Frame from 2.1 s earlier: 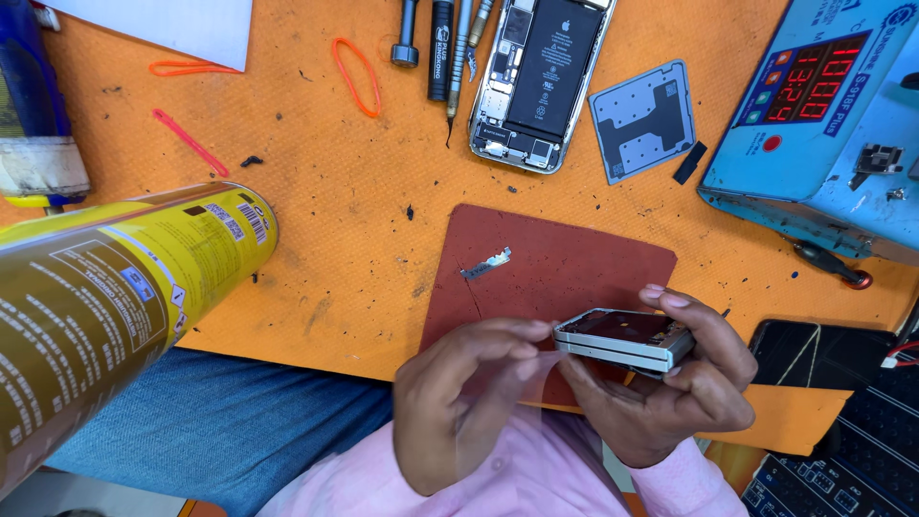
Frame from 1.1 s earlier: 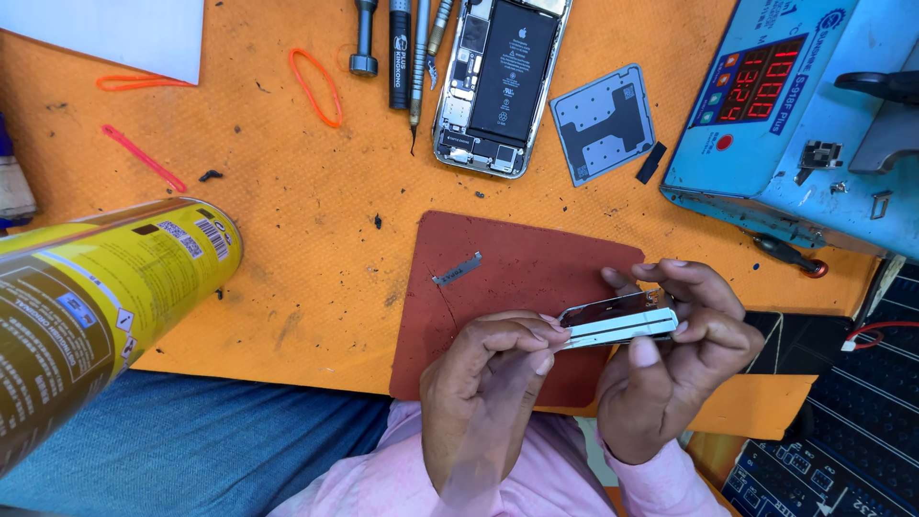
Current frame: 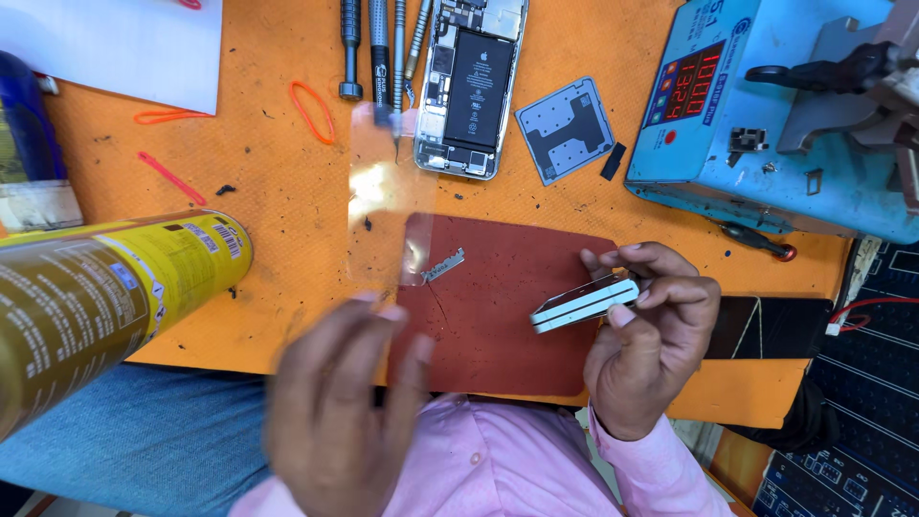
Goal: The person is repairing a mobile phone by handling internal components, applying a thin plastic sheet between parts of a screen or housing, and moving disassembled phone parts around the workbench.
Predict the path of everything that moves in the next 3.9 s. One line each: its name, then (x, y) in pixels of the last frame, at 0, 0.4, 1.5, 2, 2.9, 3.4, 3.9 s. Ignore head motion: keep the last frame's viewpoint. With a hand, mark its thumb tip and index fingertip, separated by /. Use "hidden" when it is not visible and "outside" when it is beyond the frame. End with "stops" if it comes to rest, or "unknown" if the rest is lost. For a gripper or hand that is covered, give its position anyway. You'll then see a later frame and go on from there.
mint-green folded flip phone: (584, 302) (589, 328) (564, 350) (575, 373) outside outside outside
left hand: (430, 333)/(396, 300) (559, 369)/(557, 321) (555, 412)/(584, 290) (565, 430)/(592, 314) outside outside outside
right hand: (619, 303)/(648, 301) (609, 339)/(638, 337) (584, 411)/(601, 373) (614, 421)/(611, 287) outside outside outside

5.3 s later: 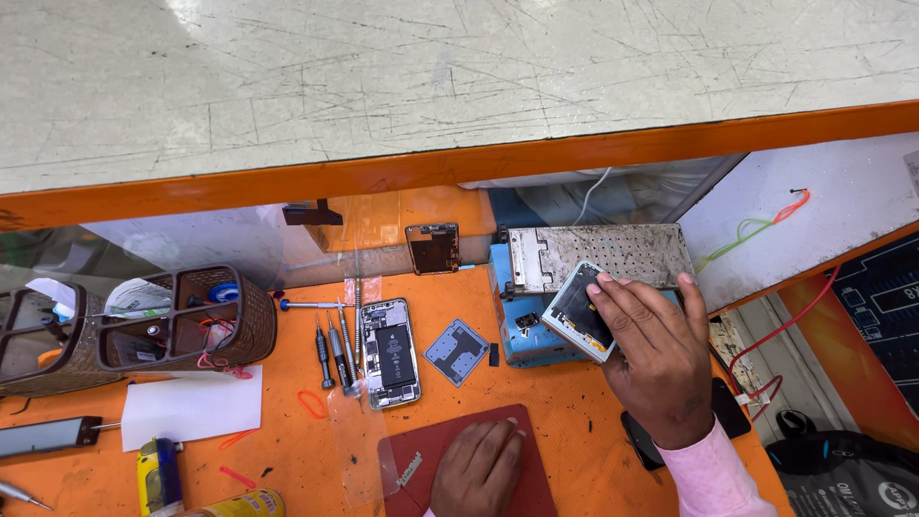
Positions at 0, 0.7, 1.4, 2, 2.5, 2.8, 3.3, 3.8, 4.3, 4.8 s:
left hand: (515, 449)/(516, 433) (515, 447)/(515, 434) (515, 449)/(516, 436) (515, 448)/(516, 437) (515, 450)/(515, 437) (516, 450)/(516, 437) (516, 450)/(516, 437) (517, 449)/(516, 439) (518, 450)/(517, 439) outside/(561, 498)
right hand: (619, 331)/(594, 287) (617, 337)/(592, 288) (612, 337)/(591, 289) (619, 334)/(591, 290) (621, 333)/(592, 290) (620, 333)/(591, 290) (618, 334)/(591, 289) (614, 335)/(591, 291) (618, 337)/(593, 291) (603, 343)/(595, 298)

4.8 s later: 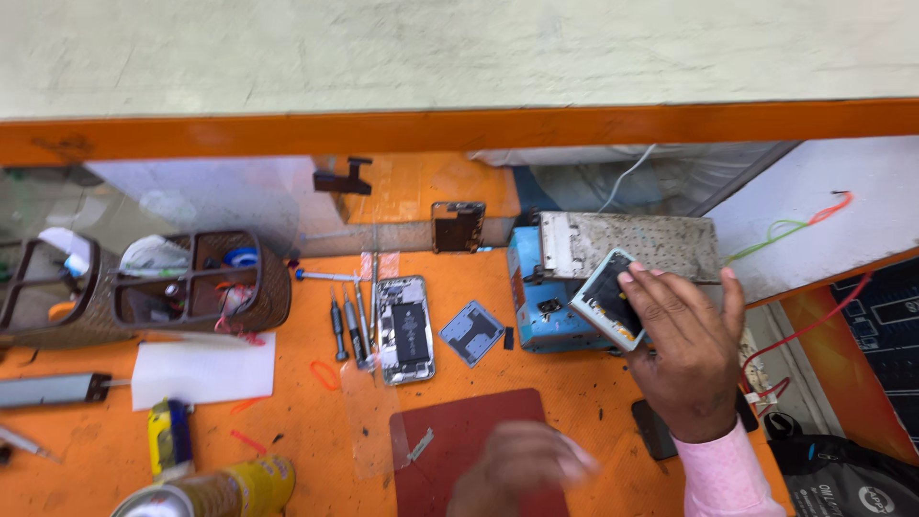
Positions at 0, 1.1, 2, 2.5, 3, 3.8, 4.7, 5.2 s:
left hand: outside/(586, 471) outside (519, 454)/(510, 432) stops
right hand: (626, 324)/(624, 277) (614, 317)/(625, 282) (641, 318)/(623, 276) (639, 314)/(624, 274) (645, 316)/(624, 275) (635, 314)/(625, 275) (642, 318)/(622, 274) (641, 318)/(622, 273)

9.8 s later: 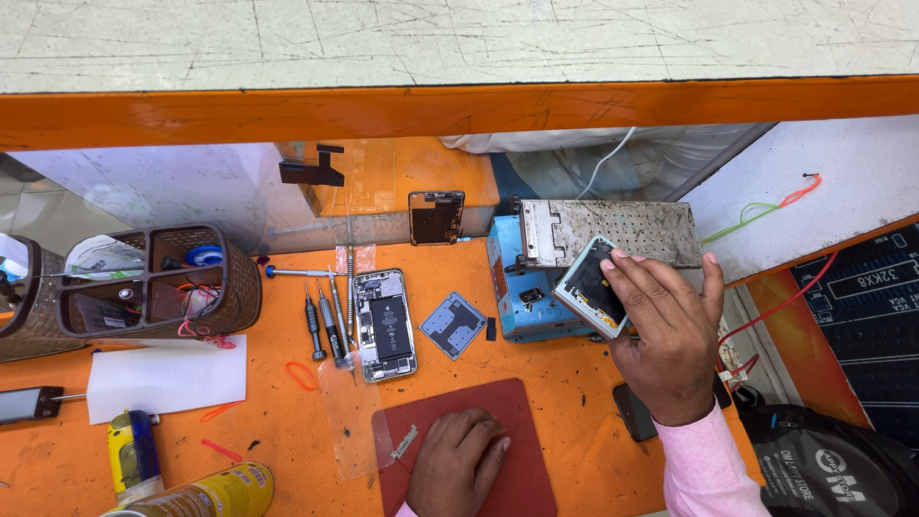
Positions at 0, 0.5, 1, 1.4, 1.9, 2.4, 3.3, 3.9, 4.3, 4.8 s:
left hand: (505, 443)/(498, 433) (504, 444)/(498, 433) (505, 444)/(497, 434) (505, 445)/(498, 435) (505, 445)/(497, 435) (506, 444)/(498, 436) (506, 445)/(499, 434) (506, 446)/(500, 436) (507, 447)/(498, 438) (511, 465)/(505, 457)
right hand: (618, 308)/(606, 264) (618, 307)/(606, 264) (623, 309)/(605, 264) (622, 309)/(606, 264) (620, 308)/(605, 264) (610, 304)/(609, 262) (637, 291)/(625, 256) (638, 293)/(619, 258) (630, 290)/(616, 256) (632, 296)/(615, 267)

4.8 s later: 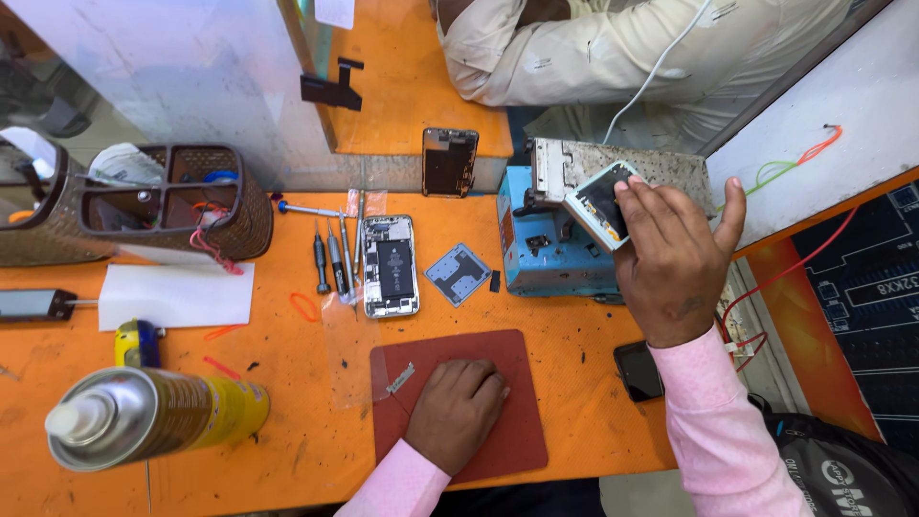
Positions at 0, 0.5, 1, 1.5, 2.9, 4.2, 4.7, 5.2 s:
mint-green folded flip phone: (612, 205) (611, 202) (709, 202) (617, 221) (609, 215) stops
thin clear plastic sheet: (355, 349) (355, 349) (355, 349) (355, 349) (350, 341) (305, 356) stops
left hand: (503, 392)/(498, 384) (477, 452)/(489, 423) (431, 443)/(442, 419) (434, 443)/(440, 425) (378, 402)/(373, 365) (392, 376)/(388, 352) (397, 380)/(392, 349) (399, 380)/(395, 349)
right hand: (640, 225)/(625, 190) (635, 219)/(628, 188) (676, 221)/(697, 206) (633, 234)/(629, 203) (600, 235)/(612, 202) (620, 243)/(624, 210) (627, 238)/(619, 205) (621, 231)/(619, 201)

